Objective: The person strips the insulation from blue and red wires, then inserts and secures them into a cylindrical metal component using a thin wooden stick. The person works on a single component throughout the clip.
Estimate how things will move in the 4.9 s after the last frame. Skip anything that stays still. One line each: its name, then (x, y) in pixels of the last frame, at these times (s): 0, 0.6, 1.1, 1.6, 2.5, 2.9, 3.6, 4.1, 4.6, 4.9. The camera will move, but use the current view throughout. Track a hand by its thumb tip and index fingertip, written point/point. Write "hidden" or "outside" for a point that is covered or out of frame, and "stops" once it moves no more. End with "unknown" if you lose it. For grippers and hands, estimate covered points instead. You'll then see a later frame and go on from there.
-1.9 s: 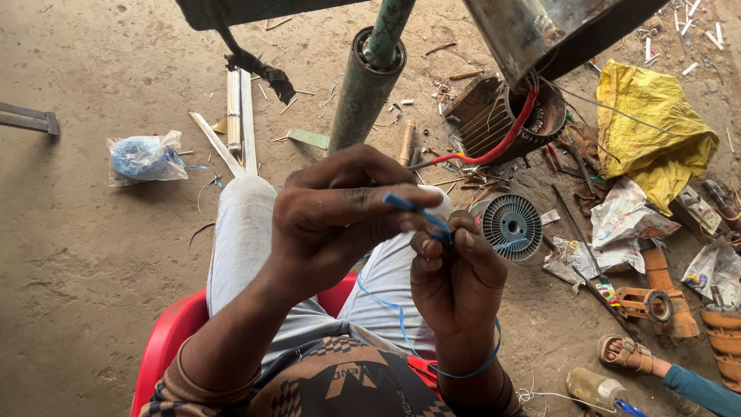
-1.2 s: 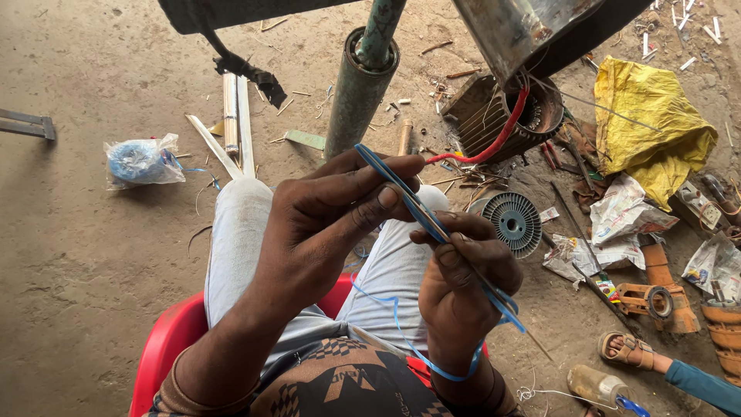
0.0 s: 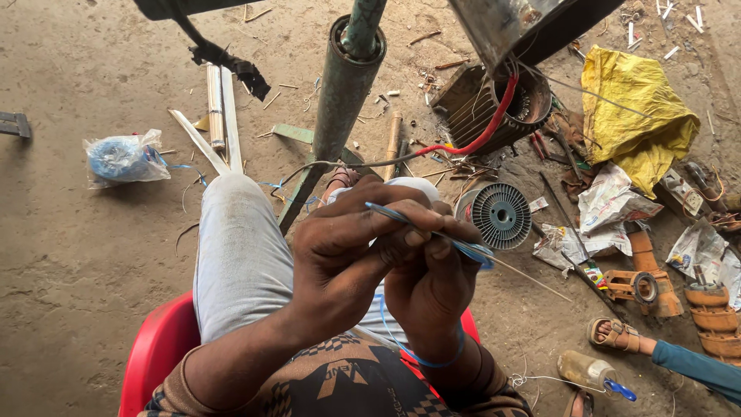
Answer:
blue plastic strip: (431, 231) (424, 229) (428, 231) (423, 227) (418, 229) (423, 240) (442, 248) (425, 229) (424, 236) (428, 239)
thin wooden stick: (472, 253) (458, 245) (453, 243) (446, 238) (446, 247) (439, 253) (467, 257) (455, 241) (454, 248) (453, 250)
left hand: (416, 242)/(429, 229) (406, 234)/(417, 219) (399, 229)/(409, 221) (392, 225)/(400, 214) (370, 218)/(383, 208) (371, 220)/(384, 207) (402, 246)/(408, 238) (397, 232)/(407, 222) stops
right hand: (438, 242)/(434, 229) (446, 246)/(446, 232) (461, 249)/(455, 231) (453, 248)/(458, 227) (455, 265)/(475, 252) (435, 299)/(481, 257) (419, 250)/(430, 221) (446, 241)/(445, 223) (439, 264)/(459, 227) (435, 257)/(451, 233)

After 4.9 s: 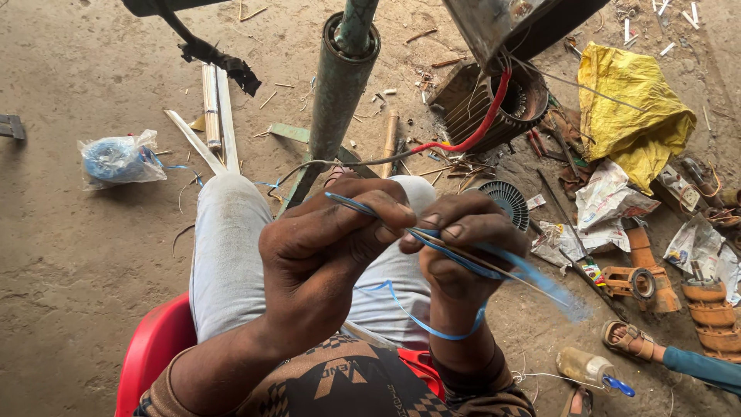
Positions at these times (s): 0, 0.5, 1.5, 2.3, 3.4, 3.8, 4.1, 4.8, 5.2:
blue plastic strip: (424, 237) (422, 234) (423, 228) (424, 229) (428, 202) (429, 201) (445, 207) (454, 200) (427, 184)
thin wooden stick: (449, 248) (443, 244) (439, 243) (442, 240) (449, 214) (452, 214) (461, 215) (491, 218) (471, 215)
left hand: (390, 233)/(400, 225) (386, 231)/(397, 223) (376, 220)/(387, 208) (378, 217)/(388, 207) (377, 200)/(391, 179) (382, 205)/(384, 171) (359, 200)/(352, 131) (362, 158)/(363, 103) (337, 165)/(335, 138)
right hand: (431, 255)/(447, 231) (445, 256)/(466, 245) (443, 262)/(467, 250) (469, 280)/(481, 246) (465, 238)/(488, 231) (466, 227)/(490, 224) (486, 231)/(503, 227) (487, 221)/(502, 216) (474, 223)/(493, 226)

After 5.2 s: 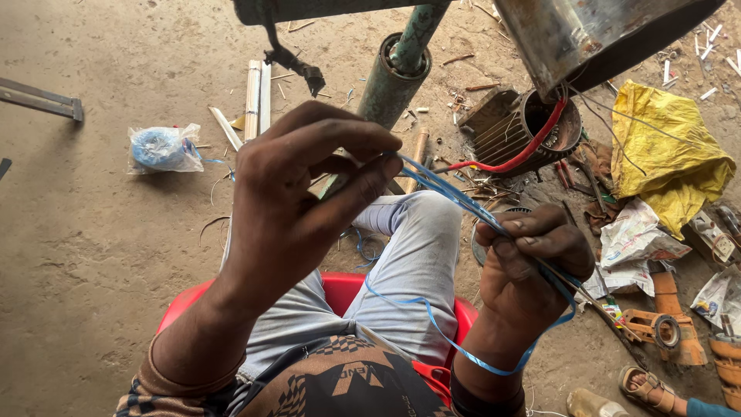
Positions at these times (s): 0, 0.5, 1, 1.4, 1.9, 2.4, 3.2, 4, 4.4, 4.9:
blue plastic strip: (463, 200) (462, 210) (472, 202) (477, 204) (478, 199) (479, 208) (492, 198) (518, 255) (513, 264) (494, 295)
thin wooden stick: (504, 235) (500, 236) (502, 230) (512, 232) (512, 234) (533, 233) (560, 230) (597, 288) (596, 303) (591, 353)
left hand: (382, 173)/(383, 148) (374, 161)/(381, 142) (370, 173)/(385, 142) (380, 181)/(394, 166) (381, 176)/(388, 162) (371, 168)/(379, 159) (386, 190)/(399, 180) (433, 235)/(441, 219) (427, 237)/(434, 220) (433, 278)/(442, 265)
right hand: (503, 245)/(523, 249) (494, 248)/(521, 255) (512, 249)/(531, 246) (520, 246)/(536, 241) (519, 252)/(532, 242) (541, 242)/(555, 235) (568, 244)/(587, 224) (450, 282)/(489, 233) (504, 272)/(509, 239) (494, 267)/(446, 269)

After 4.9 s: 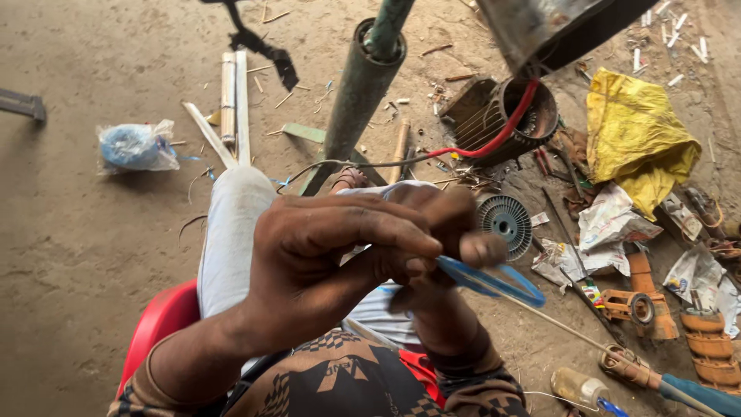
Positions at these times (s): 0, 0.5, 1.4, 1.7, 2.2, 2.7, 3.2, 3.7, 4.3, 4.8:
blue plastic strip: (475, 278) (466, 265) (470, 236) (449, 218) (459, 228) (450, 199) (421, 202) hidden hidden hidden
thin wooden stick: (567, 328) (564, 310) (566, 267) (523, 225) (554, 254) (521, 198) (459, 190) hidden hidden hidden
left hand: (415, 263)/(423, 249) (402, 240)/(424, 227) (388, 212)/(406, 197) (372, 211)/(379, 193) (393, 213)/(408, 200) (389, 209)/(395, 195) (375, 181)/(380, 164) (336, 242)/(303, 263) (449, 210)/(413, 242) (470, 195)/(436, 224)
right hand: (474, 251)/(428, 255) (447, 275)/(472, 251) (454, 261)/(483, 211) (508, 226)/(491, 222) (417, 244)/(441, 199) (453, 218)/(438, 218) (426, 231)/(435, 233) (459, 285)/(464, 239) (443, 207)/(440, 210) (463, 210)/(448, 161)

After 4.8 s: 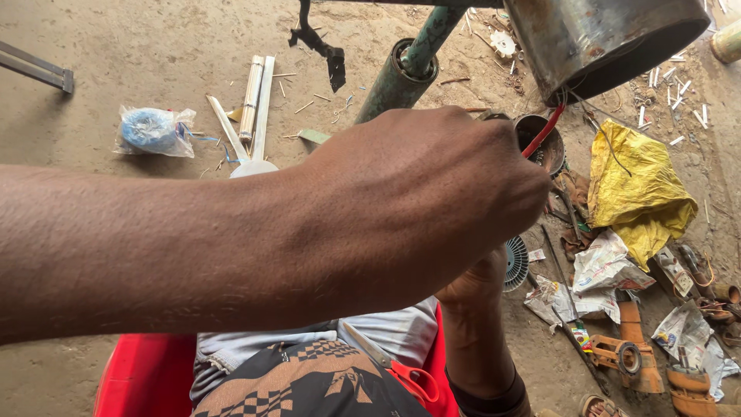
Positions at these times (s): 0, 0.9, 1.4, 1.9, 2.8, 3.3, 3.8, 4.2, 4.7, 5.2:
blue plastic strip: hidden hidden (440, 225) hidden hidden (469, 217) (465, 213) (474, 219) (475, 228) (492, 244)
thin wooden stick: hidden hidden hidden hidden hidden (487, 257) (486, 251) (497, 254) (509, 268) (534, 279)
left hand: (485, 209)/(449, 233) (497, 180)/(482, 179) (425, 143)/(412, 164) (434, 214)/(413, 233) (425, 197)/(443, 218) (454, 172)/(465, 162) (440, 165)/(457, 151) (429, 159)/(440, 143) (414, 173)/(427, 155) (422, 200)/(440, 184)
right hand: (471, 228)/(460, 181) (434, 237)/(433, 252) (437, 248)/(432, 236) (410, 256)/(417, 238) (459, 236)/(462, 222) (471, 244)/(470, 229) (470, 237)/(475, 228) (483, 249)/(479, 230) (487, 259)/(489, 247) (519, 275)/(522, 265)

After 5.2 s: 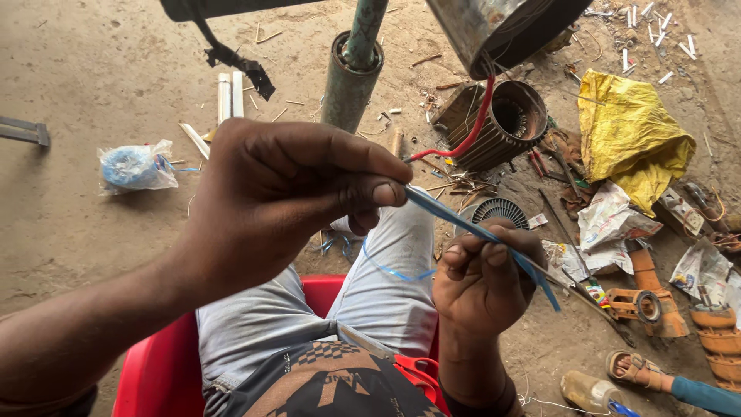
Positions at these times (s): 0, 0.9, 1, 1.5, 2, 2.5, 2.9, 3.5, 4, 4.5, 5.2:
blue plastic strip: (465, 225) (534, 266) (535, 282) (583, 283) (527, 208) (522, 204) (537, 240) outside outside stops
thin wooden stick: (512, 253) (584, 300) (579, 312) (593, 293) (551, 232) (541, 218) (567, 251) (566, 127) outside outside outside
steel cylindrical motor housing with red lead wire: (505, 23) (516, 21) (517, 21) (443, 8) (438, 12) (448, 2) (449, 5) (458, 0) (447, 6) (443, 16) (436, 11)
right hand: (504, 249)/(505, 239) (577, 293)/(580, 284) (580, 313)/(587, 299) (618, 317)/(621, 309) (547, 231)/(564, 232) (551, 222)/(558, 224) (563, 255)/(576, 246) (599, 53)/(603, 44) (563, 15)/(564, 7) (552, 18)/(550, 8) outside

